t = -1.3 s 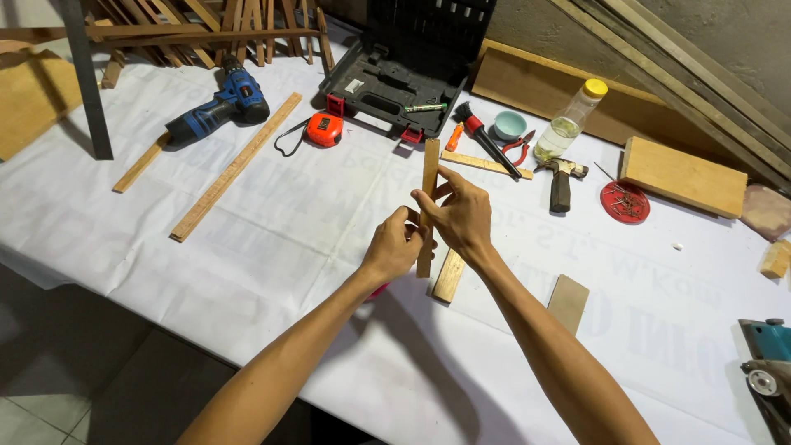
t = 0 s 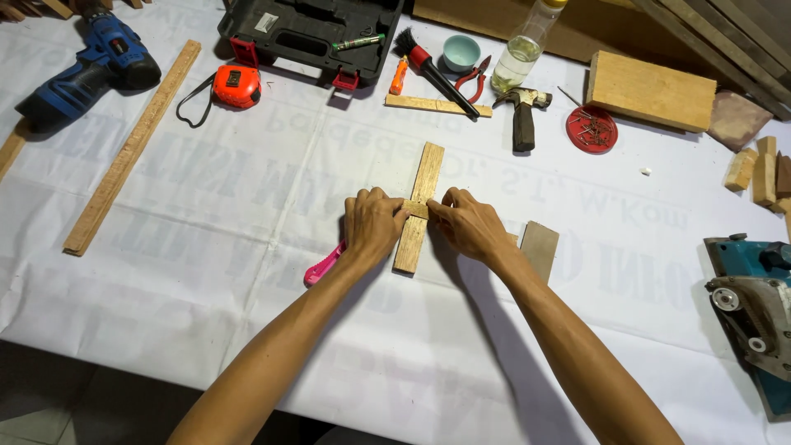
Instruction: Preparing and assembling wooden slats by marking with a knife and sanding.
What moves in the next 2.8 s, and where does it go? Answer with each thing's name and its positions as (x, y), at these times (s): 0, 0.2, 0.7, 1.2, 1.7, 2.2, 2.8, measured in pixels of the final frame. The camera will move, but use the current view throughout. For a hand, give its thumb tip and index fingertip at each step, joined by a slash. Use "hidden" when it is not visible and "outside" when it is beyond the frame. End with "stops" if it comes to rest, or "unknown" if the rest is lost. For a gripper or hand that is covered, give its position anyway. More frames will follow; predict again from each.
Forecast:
pink utility knife: (328, 262) (328, 262) (360, 222) (388, 211) (399, 210) (398, 206) hidden
left hand: (409, 213)/(403, 203) (399, 216)/(392, 200) (364, 235)/(352, 224) (389, 223)/(385, 207) (396, 227)/(394, 208) (398, 225)/(390, 210) (405, 212)/(399, 205)
right hand: (443, 223)/(428, 203) (444, 234)/(431, 205) (406, 218)/(410, 204) (410, 207)/(410, 199) stops

